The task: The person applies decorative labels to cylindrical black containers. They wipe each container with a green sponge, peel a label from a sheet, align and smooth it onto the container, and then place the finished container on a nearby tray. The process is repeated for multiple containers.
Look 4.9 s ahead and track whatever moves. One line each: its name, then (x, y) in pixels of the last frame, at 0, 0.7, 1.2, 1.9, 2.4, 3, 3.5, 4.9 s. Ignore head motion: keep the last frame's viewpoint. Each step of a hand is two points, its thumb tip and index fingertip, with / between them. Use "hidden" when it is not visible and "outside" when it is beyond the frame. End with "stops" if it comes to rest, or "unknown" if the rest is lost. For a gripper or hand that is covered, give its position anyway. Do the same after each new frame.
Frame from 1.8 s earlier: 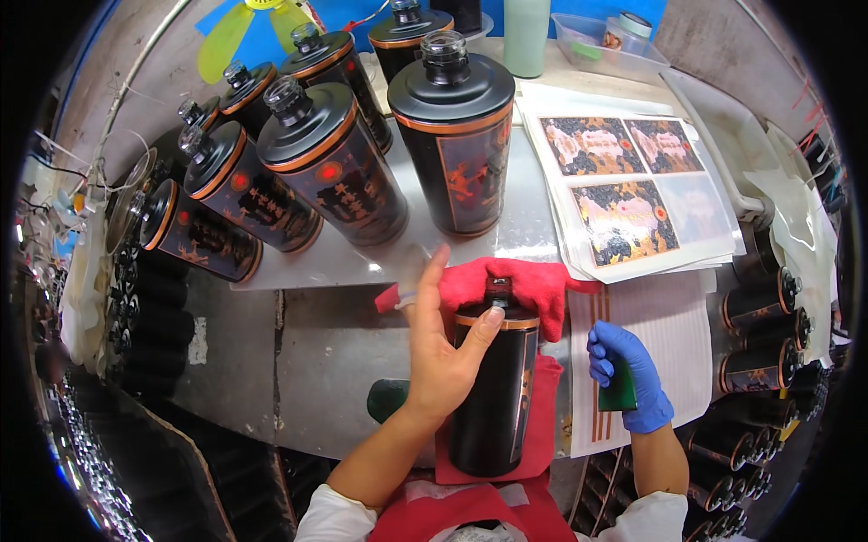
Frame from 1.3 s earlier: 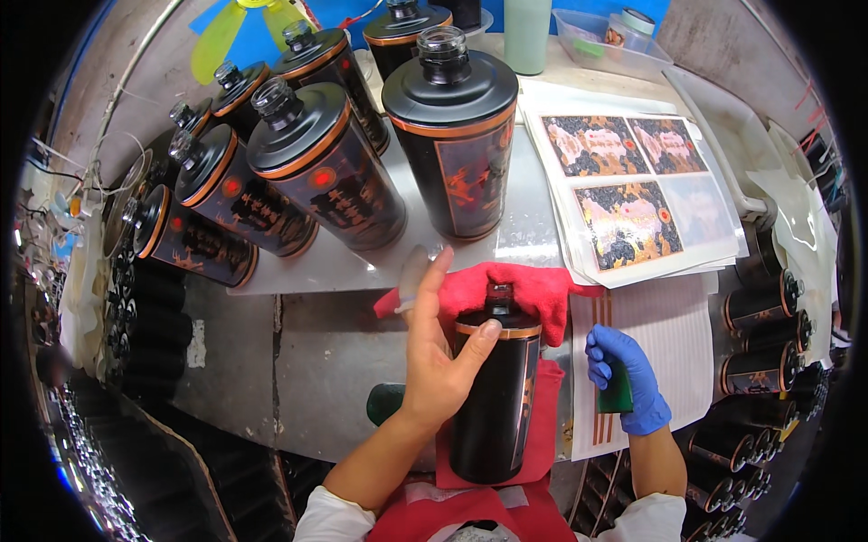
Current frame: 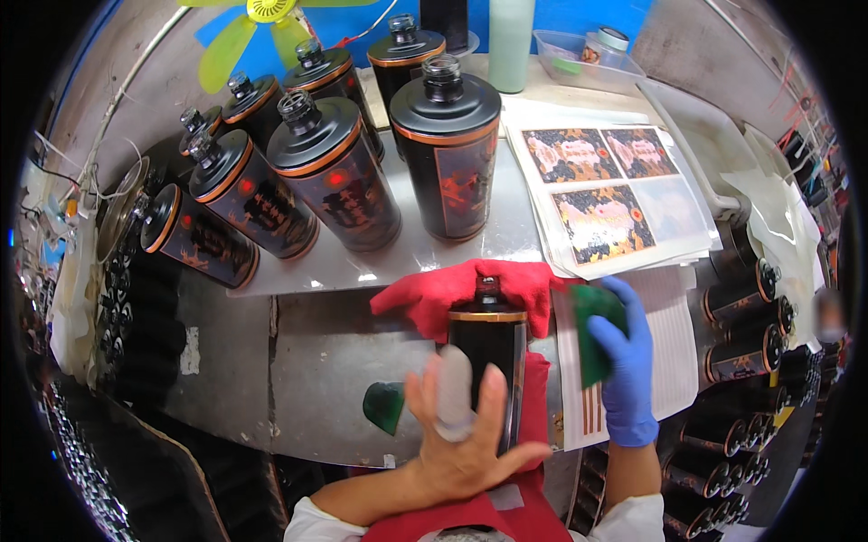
green plastic scraper: (595, 329) (519, 328) (544, 329) (522, 329) (527, 334) (581, 466) (586, 462) (646, 457)
thin gold decal strip: (599, 404) (599, 404) (599, 404) (599, 404) (599, 404) (599, 404) (599, 404) (534, 458)
left hand: (545, 456)/(493, 373) (519, 469)/(509, 418) (510, 469)/(512, 428) (502, 455)/(503, 413) (502, 466)/(486, 405) (476, 444)/(455, 388) (481, 450)/(451, 391) (454, 460)/(450, 459)
right hand: (599, 320)/(605, 282) (522, 328)/(533, 289) (540, 327)/(552, 288) (526, 320)/(536, 285) (531, 323)/(541, 292) (604, 420)/(596, 425) (603, 419)/(598, 422) (627, 419)/(627, 424)

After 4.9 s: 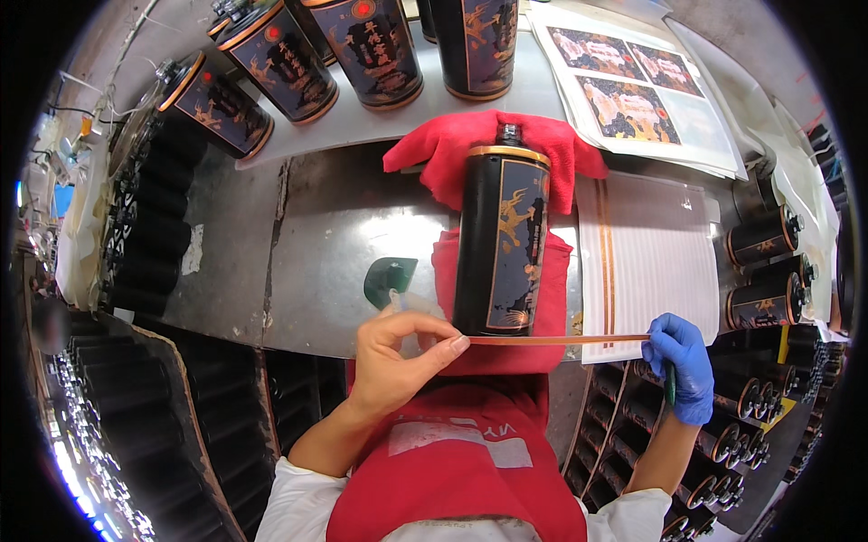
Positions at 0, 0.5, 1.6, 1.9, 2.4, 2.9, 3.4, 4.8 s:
black glass bottle: (503, 237) (503, 237) (501, 226) (485, 242) (489, 241) (495, 240) stops
green plastic scraper: (670, 382) (669, 380) (651, 368) (617, 382) (587, 392) (577, 396) (551, 394) (533, 402)
thin gold decal strip: (556, 339) (559, 345) (563, 344) (506, 352) (487, 354) (483, 355) (472, 350) (486, 352)
left hand: (459, 342)/(455, 339) (462, 340)/(452, 333) (521, 356)/(546, 287) (466, 362)/(435, 271) (493, 357)/(455, 267) (511, 353)/(510, 270) (492, 358)/(452, 258) (488, 339)/(461, 247)
right hand: (652, 332)/(652, 340) (653, 336)/(652, 343) (633, 325)/(633, 328) (594, 331)/(593, 333) (556, 340)/(557, 342) (538, 345)/(538, 349) (519, 345)/(524, 344) (507, 361)/(523, 343)

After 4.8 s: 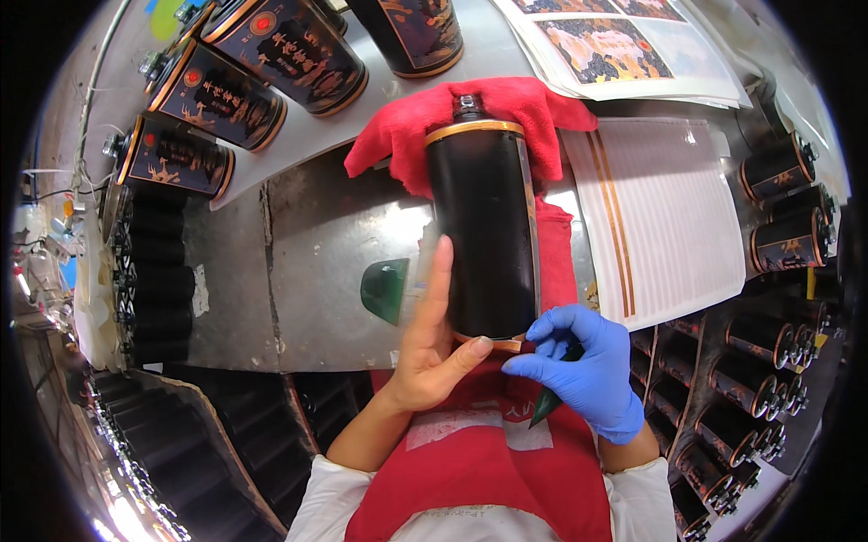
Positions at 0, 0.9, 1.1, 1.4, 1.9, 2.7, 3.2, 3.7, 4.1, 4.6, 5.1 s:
black glass bottle: (484, 228) (484, 229) (487, 227) (492, 229) (492, 229) (475, 231) (477, 222) (479, 221) (462, 233) (466, 232) (469, 230)
green plastic scraper: (548, 400) (579, 386) (627, 325) (629, 335) (611, 326) (553, 356) (539, 368) (542, 364) (554, 342) (556, 343) (483, 123)
thin gold decal strip: (496, 344) (500, 342) (497, 342) (512, 341) (502, 341) (493, 339) (487, 341) (482, 343) (478, 345) (479, 343) (482, 325)
left hand: (489, 340)/(444, 244) (495, 344)/(444, 238) (502, 336)/(458, 239) (517, 340)/(466, 241) (521, 333)/(477, 237) (504, 330)/(484, 245) (502, 343)/(508, 266) (504, 338)/(510, 278) (472, 329)/(415, 252) (473, 326)/(413, 248) (474, 314)/(413, 234)
right hand: (514, 360)/(529, 337) (561, 315)/(565, 314) (655, 254)/(617, 270) (650, 287)/(626, 288) (619, 318)/(619, 281) (549, 347)/(557, 312) (529, 367)/(552, 325) (539, 357)/(553, 323) (559, 328)/(574, 300) (560, 325)/(572, 301) (453, 96)/(460, 87)

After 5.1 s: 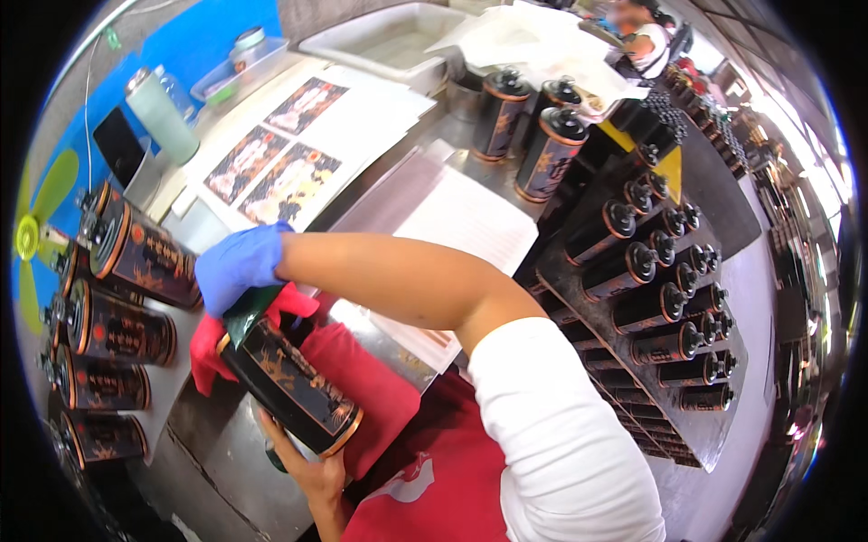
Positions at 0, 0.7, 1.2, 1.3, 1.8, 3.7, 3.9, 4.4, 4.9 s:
black glass bottle: (289, 383) (679, 360) (763, 331) (753, 332) (722, 338) hidden hidden hidden hidden
black glass bottle: hidden hidden hidden hidden hidden (115, 463) (159, 517) (298, 446) (302, 376)
green plastic scraper: (248, 312) (717, 384) (770, 327) (759, 330) (727, 342) hidden (526, 201) (381, 214) (407, 245)
ornate printed label: (290, 186) (290, 186) (290, 186) (290, 186) (290, 186) (290, 186) (290, 186) (290, 186) (324, 192)
left hand: (343, 429)/(262, 408) (338, 430)/(298, 414) (369, 376)/(367, 358) (352, 381)/(350, 363) (353, 386)/(350, 360) (91, 460)/(97, 466) (127, 512)/(134, 520) (230, 453)/(217, 455) (245, 352)/(198, 337)
right hand: (219, 312)/(223, 296) (729, 330)/(727, 321) (784, 318)/(785, 322) (775, 322)/(775, 327) (740, 330)/(740, 336) (551, 191)/(560, 184) (477, 176)/(479, 176) (367, 171)/(351, 157) (379, 185)/(374, 196)

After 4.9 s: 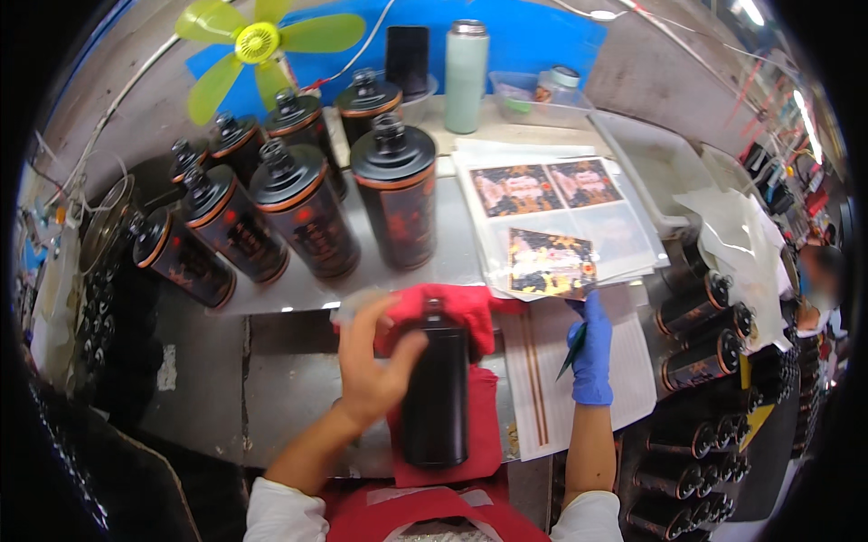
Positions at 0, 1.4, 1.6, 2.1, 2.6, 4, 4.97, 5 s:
black glass bottle: (434, 389) (452, 394) (452, 394) (452, 394) (447, 389) stops
green plastic scraper: (572, 350) (509, 409) (506, 403) (504, 391) (494, 427) hidden hidden hidden
ornate printed label: (551, 264) (431, 409) (433, 404) stops
left hand: (418, 344)/(390, 301) (399, 373)/(400, 368) (399, 362)/(399, 357) (400, 351)/(399, 344) (414, 392)/(395, 338) (420, 467)/(406, 412) (431, 406)/(397, 333) (430, 405)/(396, 332)
right hand: (590, 292)/(576, 294) (477, 366)/(482, 363) (478, 357)/(484, 355) (478, 344)/(482, 345) (497, 381)/(466, 359) (483, 440)/(486, 386) (453, 416)/(479, 322) (455, 415)/(479, 323)

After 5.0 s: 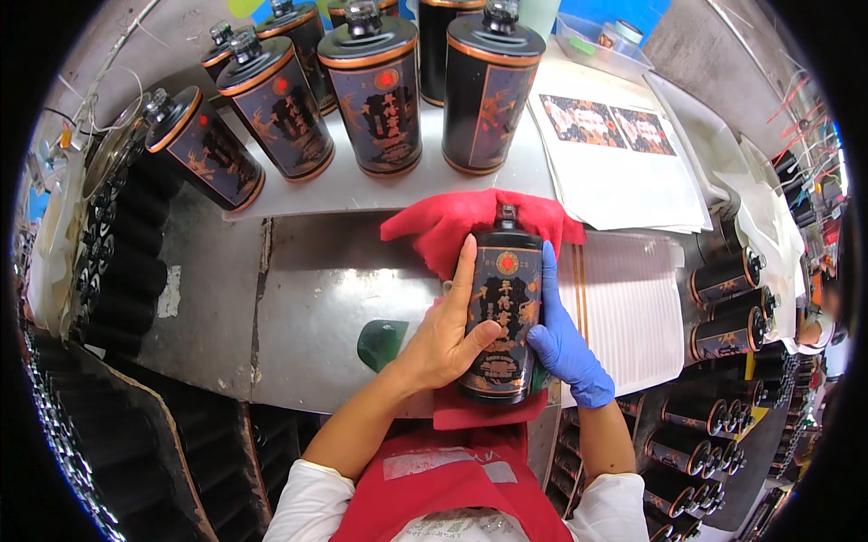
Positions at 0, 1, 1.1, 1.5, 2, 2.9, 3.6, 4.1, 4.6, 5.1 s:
green plastic scraper: hidden (540, 364) (541, 365) (552, 393) (580, 341) (531, 394) (568, 309) (561, 335) (534, 336) (532, 287)
green plastic scraper: (381, 344) (381, 344) (381, 344) (381, 344) (381, 344) (387, 348) (422, 296) (418, 329) (424, 343) (384, 337)
left hand: (504, 325)/(464, 240) (505, 240)/(476, 267) (509, 231)/(479, 265) (479, 237)/(477, 261) (500, 378)/(467, 276) (401, 338)/(387, 312) (432, 280)/(417, 268) (419, 313)/(404, 300) (419, 329)/(410, 318) (384, 325)/(374, 315)
right hand: (533, 337)/(549, 244) (521, 299)/(502, 276) (523, 297)/(502, 280) (513, 347)/(507, 303) (597, 321)/(586, 300) (529, 397)/(530, 374) (559, 300)/(572, 276) (569, 320)/(579, 300) (541, 327)/(547, 305) (544, 309)/(560, 303)

